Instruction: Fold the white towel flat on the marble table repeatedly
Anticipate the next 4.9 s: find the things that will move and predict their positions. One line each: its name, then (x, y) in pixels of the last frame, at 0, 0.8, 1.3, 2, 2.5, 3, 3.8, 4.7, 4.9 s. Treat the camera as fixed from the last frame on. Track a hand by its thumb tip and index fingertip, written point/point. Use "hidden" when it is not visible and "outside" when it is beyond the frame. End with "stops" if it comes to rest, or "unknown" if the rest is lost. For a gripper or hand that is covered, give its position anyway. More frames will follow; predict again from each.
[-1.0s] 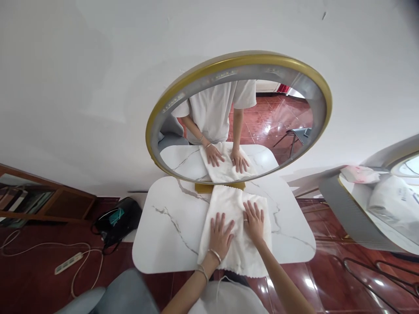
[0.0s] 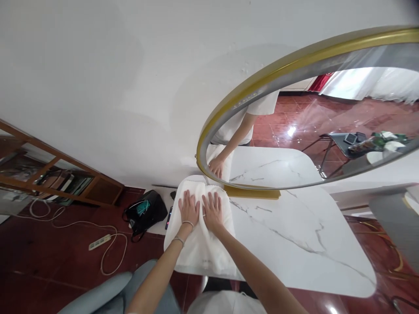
white towel: (201, 227) (202, 210) (201, 209) (199, 236) (225, 248) (250, 244) (256, 248) (298, 249) (296, 246)
left hand: (197, 201)/(195, 196) (192, 190)/(190, 181) (193, 188)/(190, 179) (183, 220)/(180, 210) (205, 248)/(203, 233) (232, 233)/(232, 218) (238, 239)/(239, 225) (266, 208)/(269, 205) (266, 210)/(265, 207)
right hand: (204, 209)/(203, 196) (202, 192)/(199, 181) (202, 188)/(202, 177) (188, 229)/(186, 209) (219, 240)/(217, 222) (246, 226)/(246, 213) (254, 234)/(251, 220) (329, 228)/(327, 219) (328, 227)/(327, 218)

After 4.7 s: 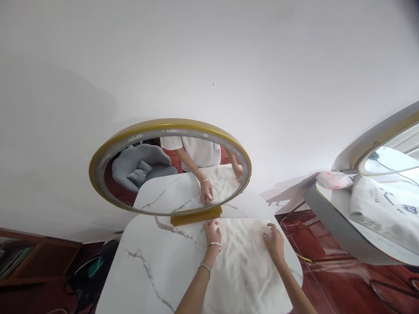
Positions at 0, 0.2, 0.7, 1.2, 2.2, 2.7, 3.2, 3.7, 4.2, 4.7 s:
white towel: (245, 266) (244, 264) (234, 254) (200, 199) (174, 169) (184, 176) (165, 159) (207, 160) (217, 183) (212, 214)
left hand: (216, 229)/(218, 225) (216, 232)/(216, 228) (205, 232)/(204, 227) (150, 188)/(153, 185) (149, 164)/(139, 147) (165, 170)/(164, 158) (135, 132)/(143, 123) (221, 142)/(223, 128) (230, 184)/(238, 181) (208, 213)/(212, 214)
right hand: (267, 234)/(266, 225) (266, 233)/(267, 224) (259, 229)/(259, 221) (246, 177)/(243, 174) (179, 163)/(173, 149) (186, 174)/(181, 167) (175, 140)/(160, 129) (229, 151)/(235, 138) (227, 190)/(234, 178) (224, 211)/(219, 212)

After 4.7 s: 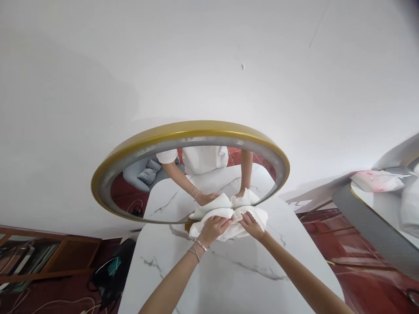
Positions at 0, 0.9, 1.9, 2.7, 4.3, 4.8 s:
white towel: (230, 222) (225, 174) (214, 207) (190, 198) (150, 203) (197, 234)
left hand: (227, 221)/(230, 222) (213, 163)/(220, 156) (204, 205)/(209, 207) (170, 196)/(180, 193) (130, 194)/(126, 190) (177, 231)/(178, 232)
right hand: (243, 218)/(238, 219) (233, 187)/(227, 165) (233, 210)/(218, 211) (215, 195)/(191, 198) (166, 204)/(146, 193) unknown

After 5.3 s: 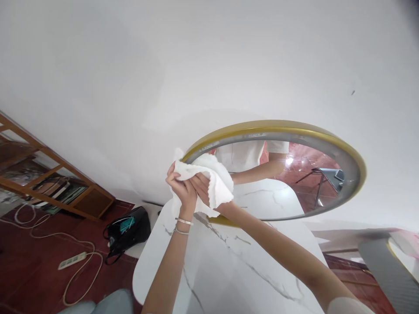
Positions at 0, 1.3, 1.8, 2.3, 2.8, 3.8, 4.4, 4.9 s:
white towel: (203, 185) (222, 221) (248, 230) (267, 229) (261, 184) (248, 233) (250, 240) (241, 239)
left hand: (185, 175)/(181, 176) (210, 213)/(209, 214) (247, 224)/(248, 221) (260, 222)/(265, 221) (257, 170)/(264, 170) (238, 229)/(246, 228) (244, 254)/(249, 250) (238, 250)/(234, 241)

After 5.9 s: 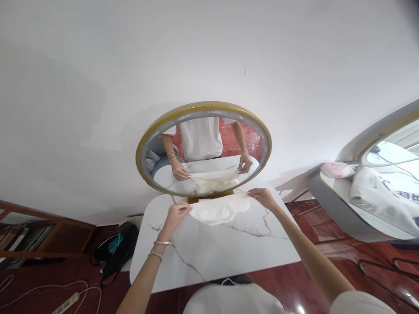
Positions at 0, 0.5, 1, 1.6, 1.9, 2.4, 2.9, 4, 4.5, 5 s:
white towel: (219, 210) (235, 198) (267, 211) (269, 235) (262, 231) (257, 234) (258, 210) (259, 212) (262, 215) (270, 233)
left hand: (192, 207)/(192, 210) (195, 190)/(194, 191) (219, 195)/(221, 197) (232, 190)/(237, 190) (241, 211)/(245, 206) (247, 210)/(245, 198) (248, 190)/(247, 185) (249, 190)/(245, 184) (252, 201)/(248, 190) (262, 233)/(262, 219)
right hand: (248, 193)/(248, 195) (281, 185)/(282, 184) (332, 201)/(325, 199) (293, 185)/(291, 185) (276, 196)/(275, 191) (264, 211)/(263, 200) (258, 190)/(254, 182) (252, 190)/(251, 182) (251, 191)/(249, 183) (272, 226)/(267, 213)

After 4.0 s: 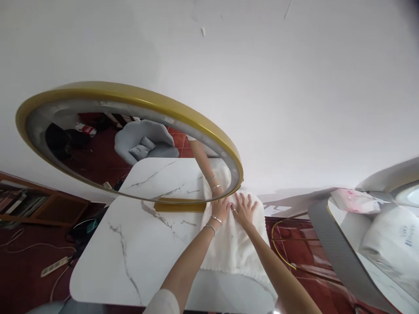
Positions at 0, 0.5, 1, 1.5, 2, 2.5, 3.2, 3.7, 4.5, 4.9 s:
white towel: (234, 234) (236, 238) (237, 265) (237, 227) (240, 270) (231, 266) (176, 261) (212, 261) (149, 263) (174, 264)
left hand: (229, 204)/(228, 195) (228, 218)/(228, 205) (228, 262)/(232, 246) (228, 218)/(228, 206) outside/(242, 281) (225, 307)/(228, 276) (168, 292)/(170, 258) (206, 286)/(207, 255) (140, 271)/(141, 252) (163, 270)/(167, 249)
right hand: (233, 205)/(235, 195) (233, 205)/(233, 195) (244, 256)/(241, 239) (243, 213)/(239, 203) (252, 259)/(249, 248) (237, 271)/(239, 253) (190, 239)/(194, 229) (225, 241)/(222, 226) (159, 243)/(158, 231) (184, 244)/(189, 231)

